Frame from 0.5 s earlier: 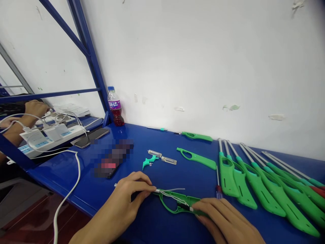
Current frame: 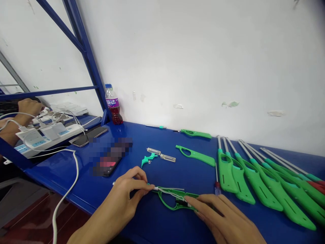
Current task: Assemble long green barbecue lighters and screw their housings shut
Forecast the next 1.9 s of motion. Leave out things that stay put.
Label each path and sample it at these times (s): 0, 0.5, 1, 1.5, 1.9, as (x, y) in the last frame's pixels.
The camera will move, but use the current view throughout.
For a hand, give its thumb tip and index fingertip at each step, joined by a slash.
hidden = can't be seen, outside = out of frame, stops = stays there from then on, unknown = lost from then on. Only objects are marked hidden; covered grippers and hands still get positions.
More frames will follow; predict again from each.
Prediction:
left hand: (149, 184)/(155, 195) (145, 184)/(157, 190) stops

